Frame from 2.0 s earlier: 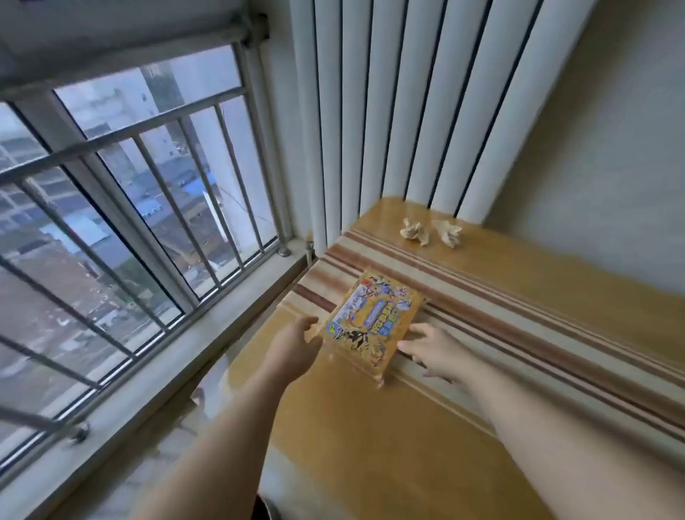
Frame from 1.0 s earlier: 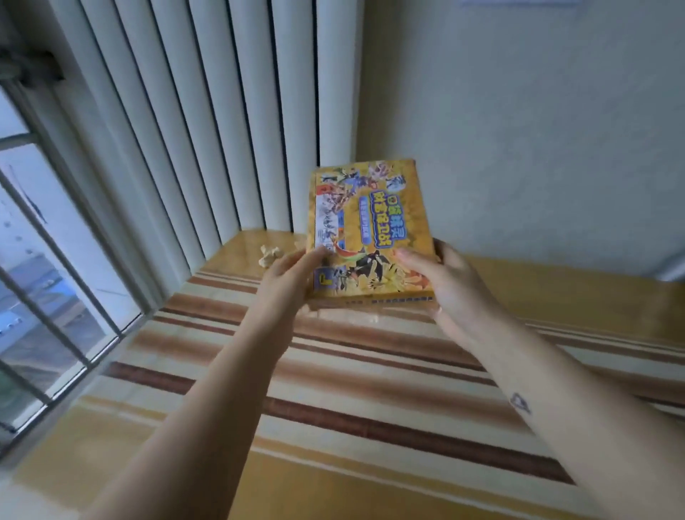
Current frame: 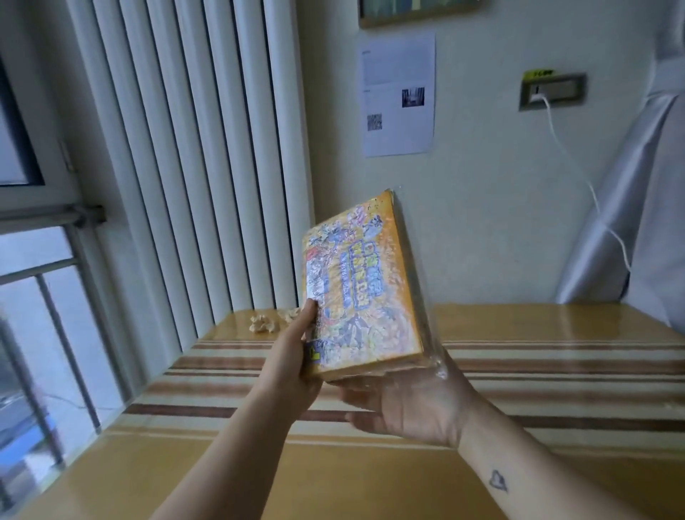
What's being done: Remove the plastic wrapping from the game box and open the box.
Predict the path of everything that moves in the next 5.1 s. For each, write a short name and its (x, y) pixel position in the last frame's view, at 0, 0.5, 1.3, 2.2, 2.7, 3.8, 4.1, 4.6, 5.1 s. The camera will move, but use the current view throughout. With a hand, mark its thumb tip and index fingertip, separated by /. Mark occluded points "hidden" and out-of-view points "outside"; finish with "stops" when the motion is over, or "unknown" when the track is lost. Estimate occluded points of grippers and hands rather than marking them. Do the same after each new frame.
yellow game box: (361, 287) (310, 324) (309, 409) (340, 402) (335, 406) (341, 352) (358, 357) (412, 330) (256, 382)
clear plastic wrapping: (375, 295) (382, 311) (367, 400) (384, 399) (390, 399) (394, 355) (374, 359) (243, 379) (164, 421)
left hand: (319, 300)/(342, 307) (277, 321)/(283, 328) (257, 396)/(272, 418) (313, 445)/(311, 418) (290, 409)/(280, 405) (288, 341)/(292, 354) (280, 350)/(284, 363) (163, 404)/(168, 410) (206, 436)/(192, 410)
right hand: (389, 332)/(335, 355) (438, 328)/(438, 336) (435, 384)/(415, 393) (423, 423)/(428, 414) (446, 369)/(426, 383) (368, 359)/(377, 368) (385, 354)/(390, 361) (444, 321)/(433, 336) (277, 356)/(277, 359)

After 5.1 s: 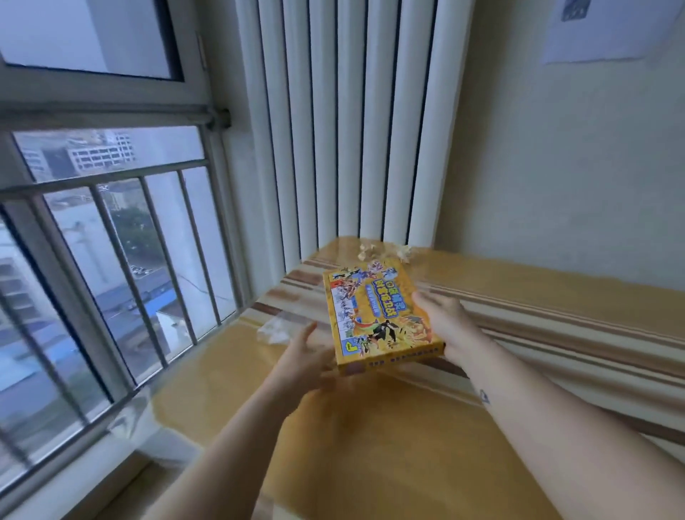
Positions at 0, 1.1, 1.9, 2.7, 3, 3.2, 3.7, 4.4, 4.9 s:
yellow game box: (381, 314) (388, 362) (384, 348) (382, 344) (382, 343) (381, 342) (382, 341) (383, 341) (354, 336)
left hand: (334, 354)/(317, 325) (366, 374)/(337, 321) (358, 361)/(331, 320) (358, 359)/(330, 321) (357, 357)/(328, 319) (357, 358)/(328, 319) (356, 358)/(327, 320) (359, 360)/(331, 320) (425, 349)/(412, 330)
right hand: (410, 293)/(406, 296) (441, 331)/(437, 333) (421, 348)/(425, 352) (425, 348)/(423, 356) (425, 347)/(427, 354) (426, 348)/(427, 353) (424, 346)/(432, 355) (446, 314)/(425, 326) (424, 334)/(409, 340)

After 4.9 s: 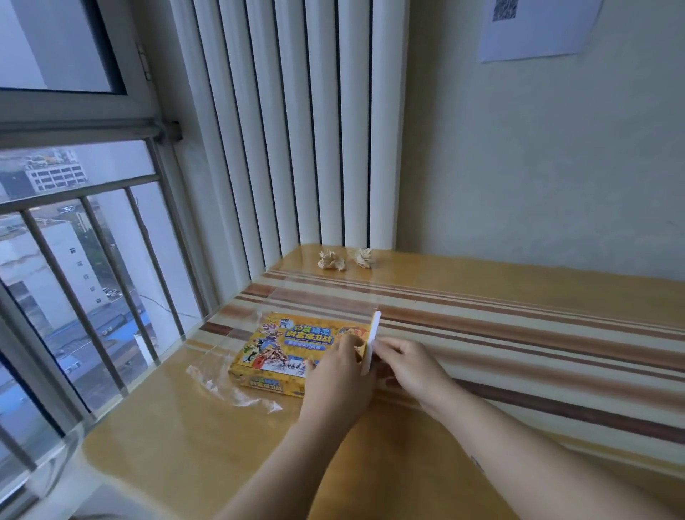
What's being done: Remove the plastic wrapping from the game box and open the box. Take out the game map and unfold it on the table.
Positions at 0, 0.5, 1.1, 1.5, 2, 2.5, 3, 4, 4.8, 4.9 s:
yellow game box: (300, 352) (286, 343) (280, 345) (281, 343) (288, 344) (309, 331) (332, 322) (294, 312) (270, 366) (270, 366)
clear plastic tray with game pieces: hidden hidden hidden hidden hidden (389, 355) (435, 376) (396, 285) (285, 330) (287, 331)
colorful game map: hidden hidden hidden hidden hidden (380, 336) (418, 351) (400, 261) (282, 317) (282, 316)
left hand: (373, 359)/(360, 339) (334, 329)/(339, 319) (326, 318)/(333, 310) (332, 321)/(340, 313) (346, 331)/(354, 321) (351, 336)/(362, 326) (373, 342)/(377, 318) (258, 335)/(277, 321) (238, 320)/(234, 310) (252, 323)/(241, 310)
right hand: (371, 343)/(356, 351) (339, 379)/(342, 383) (361, 298)/(367, 291) (354, 324)/(354, 325) (351, 331)/(353, 345) (404, 345)/(390, 345) (410, 347)/(420, 339) (419, 276)/(425, 272) (301, 323)/(303, 321) (300, 321)/(307, 325)

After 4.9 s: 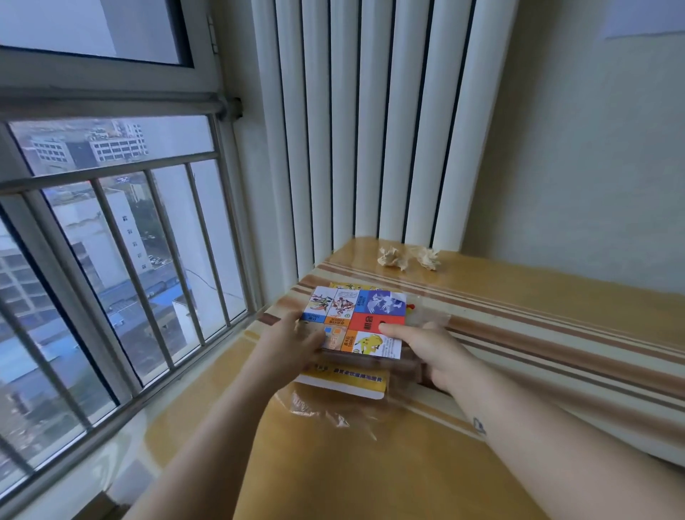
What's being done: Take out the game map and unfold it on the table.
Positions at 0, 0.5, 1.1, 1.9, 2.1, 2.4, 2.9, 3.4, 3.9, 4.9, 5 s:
colorful game map: (354, 321) (349, 324) (349, 281) (594, 176) outside outside outside outside (675, 463) outside (665, 422)
left hand: (323, 326)/(308, 308) (321, 332)/(297, 296) (301, 278)/(283, 240) outside outside outside outside outside (573, 403)/(534, 383) (642, 427)/(607, 367) (612, 406)/(589, 354)
right hand: (375, 329)/(381, 334) (378, 315)/(402, 326) (408, 253)/(403, 256) outside outside outside outside outside outside outside outside/(676, 370)

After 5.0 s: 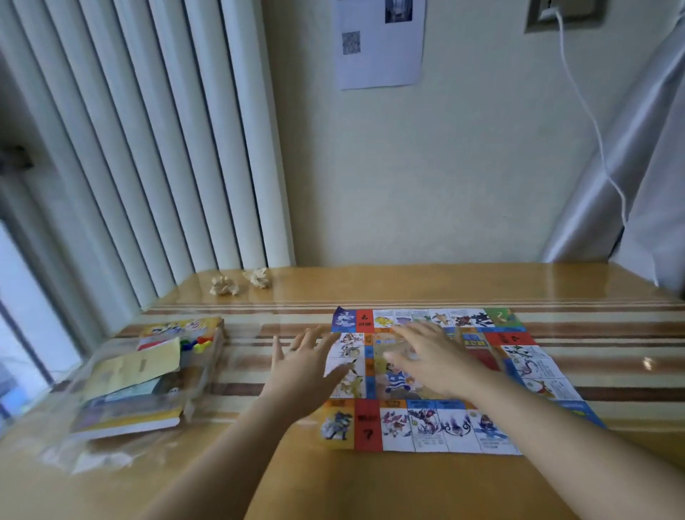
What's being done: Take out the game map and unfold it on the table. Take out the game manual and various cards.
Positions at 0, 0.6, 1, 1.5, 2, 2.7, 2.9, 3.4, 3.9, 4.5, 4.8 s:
tan game manual: (133, 368) (133, 366) (134, 364) (141, 367) (126, 307) (197, 324) (260, 381) (229, 410) stops
left hand: (349, 359)/(340, 326) (114, 383)/(110, 361) (117, 383)/(115, 358) (125, 376)/(115, 343) (104, 316)/(113, 277) (155, 292)/(161, 241) (142, 368)/(145, 329) (135, 393)/(121, 368) (119, 386)/(107, 403) (119, 383)/(94, 374) (124, 392)/(116, 394)
right hand: (382, 350)/(388, 319) (169, 358)/(174, 345) (153, 353)/(176, 337) (135, 362)/(153, 362) (144, 316)/(153, 259) (208, 310)/(207, 287) (269, 366)/(274, 327) (212, 367)/(229, 345) (144, 391)/(149, 385) (143, 401)/(159, 369) (149, 394)/(156, 378)

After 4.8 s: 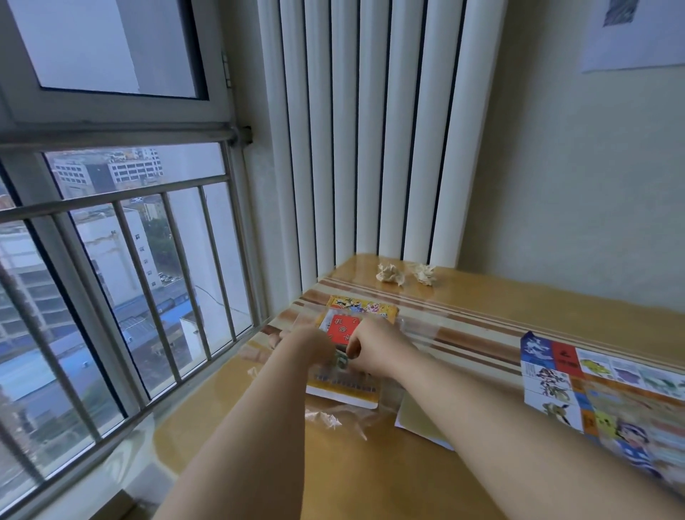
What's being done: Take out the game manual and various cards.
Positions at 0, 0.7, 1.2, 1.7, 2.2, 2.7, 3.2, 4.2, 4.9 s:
stack of play money: (341, 360) (349, 318) (384, 338) (386, 334) (399, 318) (452, 423) outside (428, 517) (402, 513)
left hand: (326, 355)/(315, 353) (335, 291)/(335, 306) (325, 353)/(333, 352) (343, 361)/(334, 357) (343, 326)/(340, 332) (427, 388)/(483, 445) (536, 505)/(561, 518) outside/(439, 519) (384, 470)/(377, 425)
right hand: (345, 364)/(347, 349) (344, 307)/(337, 306) (385, 330)/(379, 335) (390, 327)/(383, 333) (402, 312)/(392, 320) (455, 411)/(434, 406) outside/(511, 429) outside/(394, 450) outside/(380, 403)

